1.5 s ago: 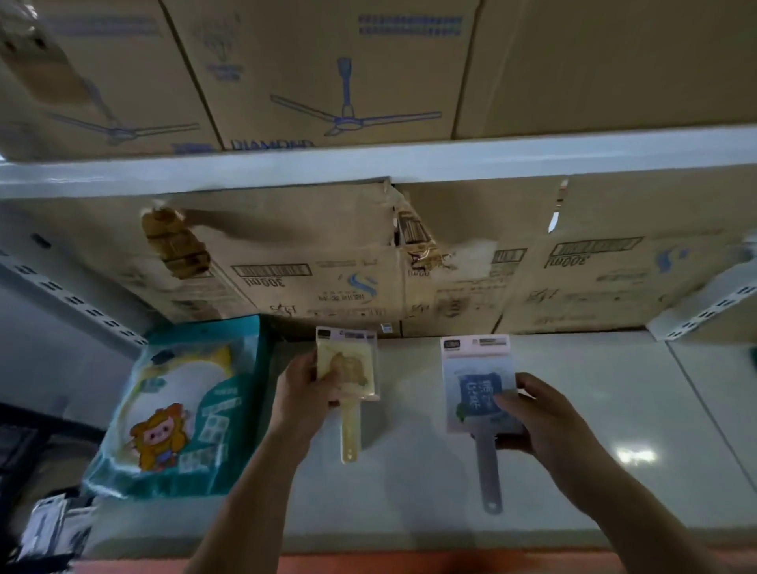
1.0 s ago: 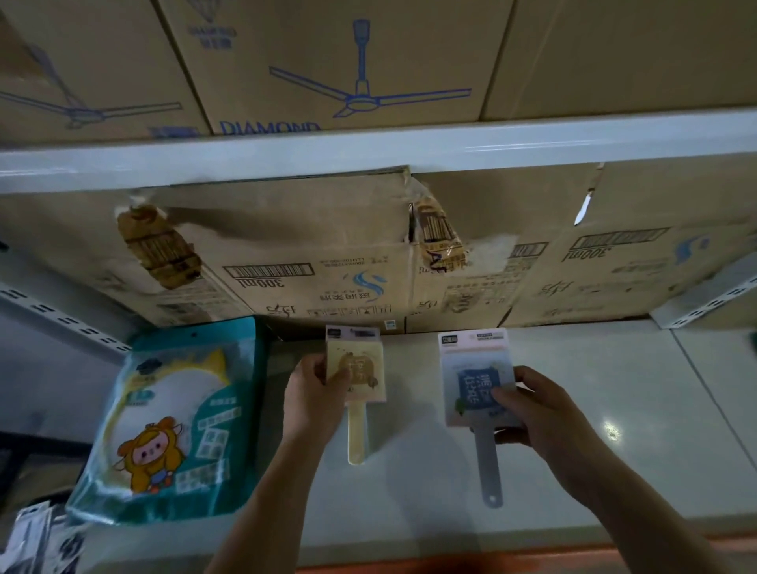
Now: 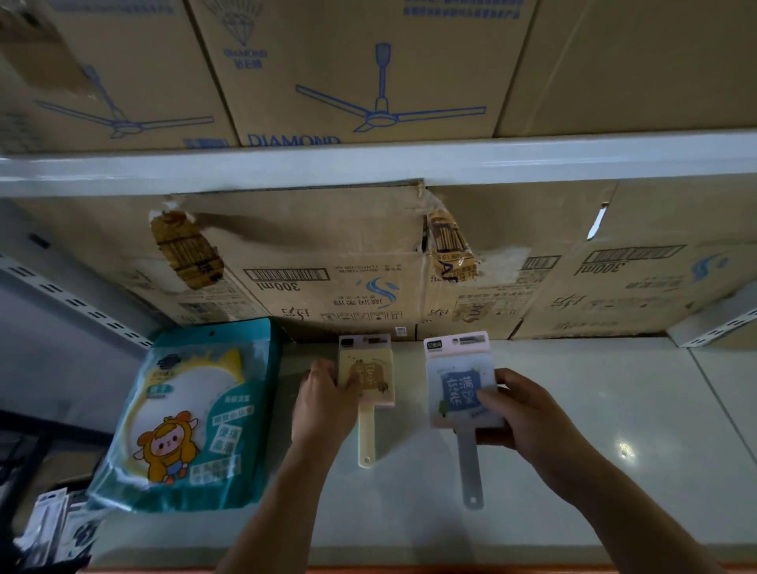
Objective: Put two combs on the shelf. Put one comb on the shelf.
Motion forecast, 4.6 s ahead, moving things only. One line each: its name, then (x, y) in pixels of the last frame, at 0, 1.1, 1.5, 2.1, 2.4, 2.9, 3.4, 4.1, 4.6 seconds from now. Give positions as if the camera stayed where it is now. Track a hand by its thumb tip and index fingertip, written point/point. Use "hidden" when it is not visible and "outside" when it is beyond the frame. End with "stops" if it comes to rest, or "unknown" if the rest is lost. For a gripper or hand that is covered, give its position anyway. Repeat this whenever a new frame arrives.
blue-grey packaged comb: (462, 401) (367, 383) (363, 382) (363, 384) stops
left hand: (356, 373)/(344, 372) (338, 436)/(323, 404) (337, 440)/(324, 406) (339, 443)/(326, 413) (343, 429)/(341, 419) (395, 551)/(371, 492) unknown
right hand: (480, 394)/(469, 383) (379, 373)/(385, 383) (375, 374)/(383, 387) (379, 376)/(394, 392) (412, 381)/(419, 371) (516, 520)/(510, 449) unknown

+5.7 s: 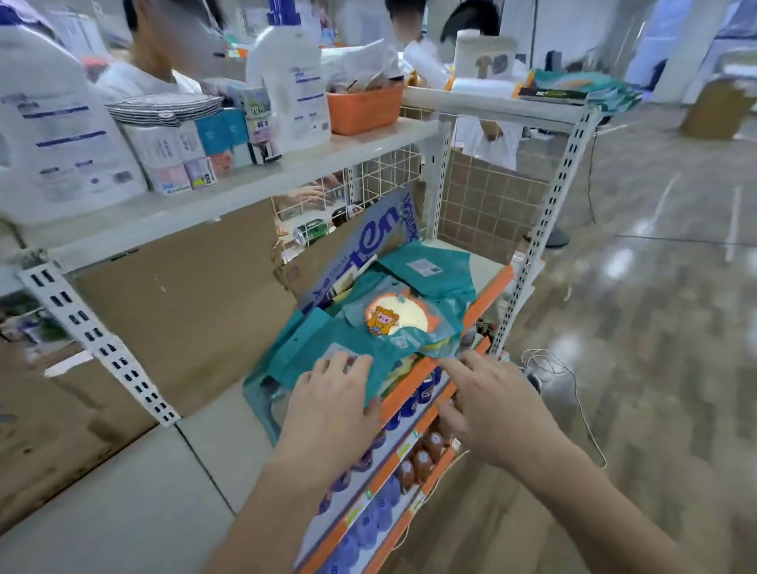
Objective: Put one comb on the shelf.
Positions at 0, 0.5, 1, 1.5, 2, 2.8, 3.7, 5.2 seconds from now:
left hand: (380, 388)/(374, 354) (348, 327)/(340, 308) (354, 295)/(339, 289) (340, 304)/(323, 297) (338, 299)/(320, 292) (343, 304)/(326, 298) (344, 303)/(328, 297) (350, 305)/(334, 299)
right hand: (437, 390)/(435, 361) (388, 320)/(389, 302) (380, 278)/(373, 268) (355, 284)/(351, 276) (351, 280)/(348, 276) (349, 287)/(350, 280) (354, 281)/(357, 275) (348, 284)/(341, 272)

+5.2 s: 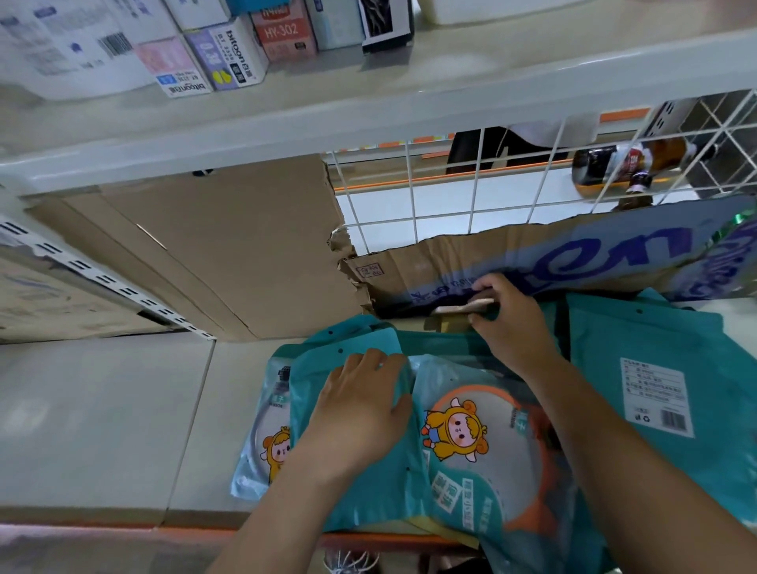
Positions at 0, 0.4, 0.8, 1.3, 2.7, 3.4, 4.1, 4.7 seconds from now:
yellow packaged comb: (471, 305) (448, 306) (424, 297) (261, 392) (207, 406) stops
left hand: (408, 385)/(404, 348) (391, 388)/(387, 348) (328, 396)/(325, 349) (167, 446)/(177, 399) (277, 422)/(296, 376) (364, 383)/(366, 348) (351, 388)/(352, 347) (189, 432)/(196, 400)
right hand: (470, 319)/(470, 296) (452, 310)/(452, 306) (432, 290)/(438, 278) (266, 379)/(292, 332) (376, 393)/(371, 377) (446, 326)/(446, 321) (427, 357)/(422, 339) (264, 402)/(269, 383)

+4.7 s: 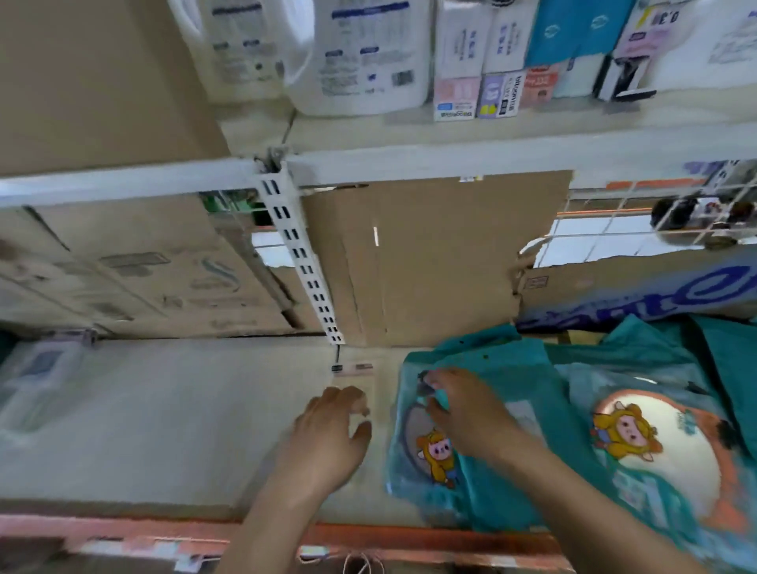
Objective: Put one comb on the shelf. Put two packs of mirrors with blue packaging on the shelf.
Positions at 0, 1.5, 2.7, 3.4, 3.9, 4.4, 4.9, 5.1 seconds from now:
yellow packaged comb: (352, 391) (146, 378) (2, 373) (30, 372) stops
left hand: (366, 421)/(362, 393) (58, 413)/(66, 375) outside outside outside outside outside/(24, 380) (75, 526)/(124, 454)
right hand: (429, 397)/(425, 382) (153, 369)/(157, 364) (25, 364)/(24, 352) (44, 360)/(55, 356) (43, 363)/(58, 361) (37, 371)/(58, 364) (42, 446)/(85, 388) outside/(173, 496)

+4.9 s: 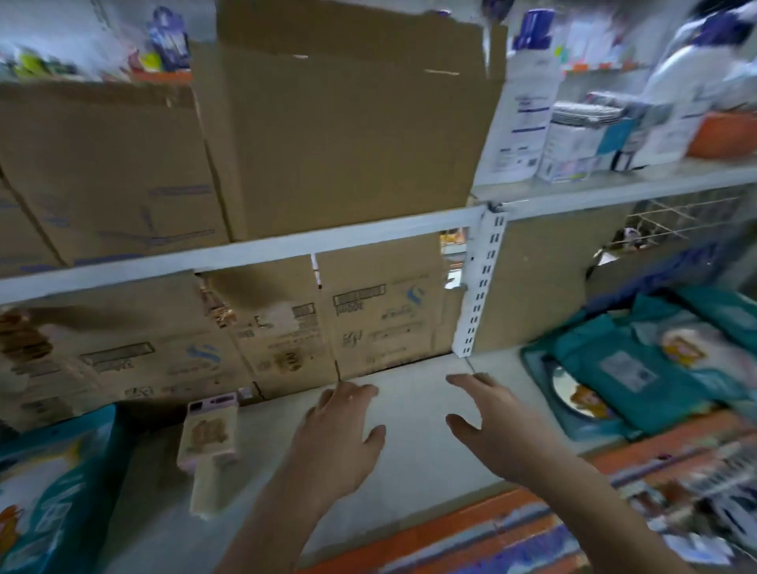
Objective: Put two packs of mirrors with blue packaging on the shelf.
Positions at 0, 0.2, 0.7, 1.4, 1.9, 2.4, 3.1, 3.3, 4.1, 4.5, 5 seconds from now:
teal-blue mirror pack with cartoon: (620, 373) (620, 373) (620, 373) (620, 373) (620, 373) (622, 379) (579, 371) (540, 402) (537, 400) (533, 406) (521, 416)
left hand: (385, 416)/(382, 375) (556, 417)/(542, 376) outside (688, 363)/(673, 337) (688, 367)/(658, 345) (661, 367)/(635, 346) (556, 391)/(531, 364) (516, 418)/(492, 389) (566, 403)/(546, 380) (545, 406)/(518, 386) (522, 415)/(462, 392)
right hand: (446, 407)/(445, 364) (613, 433)/(599, 382) outside (742, 368)/(729, 345) (674, 382)/(674, 363) (660, 375)/(674, 371) (574, 359)/(584, 358) (515, 384)/(511, 385) (623, 392)/(633, 373) (601, 388)/(627, 362) (605, 392)/(614, 390)

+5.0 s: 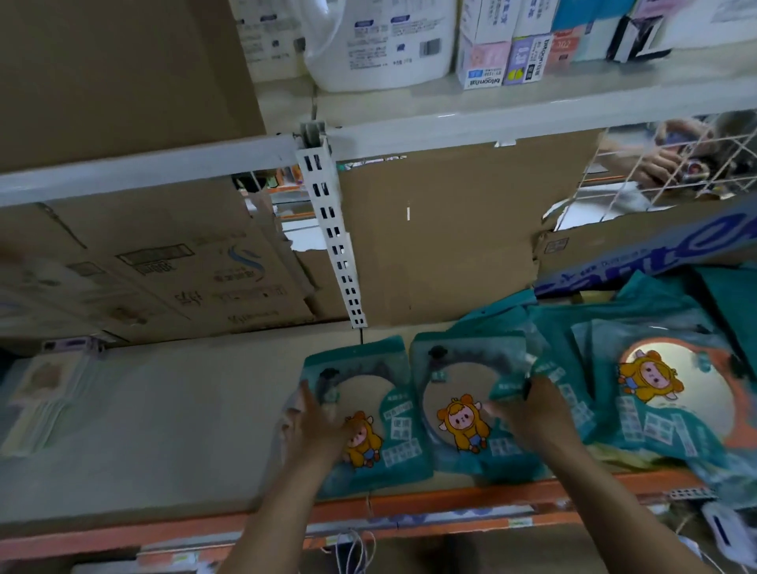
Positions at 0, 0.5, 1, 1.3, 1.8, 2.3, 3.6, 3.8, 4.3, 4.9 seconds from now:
teal-blue mirror pack with cartoon: (367, 417) (337, 419) (209, 418) (126, 429) (135, 428) (156, 409) (138, 409) (113, 412) hidden hidden
teal-blue mirror pack with grey-rimmed mirror: (471, 402) (467, 400) (341, 389) (179, 415) (129, 434) (156, 421) (116, 398) (100, 401) (101, 402) (130, 405)
left hand: (362, 418)/(303, 378) (317, 407)/(300, 388) (177, 430)/(169, 409) (89, 434)/(81, 408) (103, 430)/(105, 408) (129, 408)/(122, 401) (124, 412)/(123, 389) (104, 407)/(103, 385) (77, 447)/(84, 419) (79, 440)/(87, 410)
right hand: (486, 408)/(500, 407) (496, 390)/(500, 376) (392, 373)/(397, 359) (270, 394)/(277, 380) (235, 413)/(248, 395) (246, 414)/(255, 404) (205, 389)/(213, 384) (187, 392)/(196, 387) (178, 388)/(188, 386) (194, 396)/(223, 382)

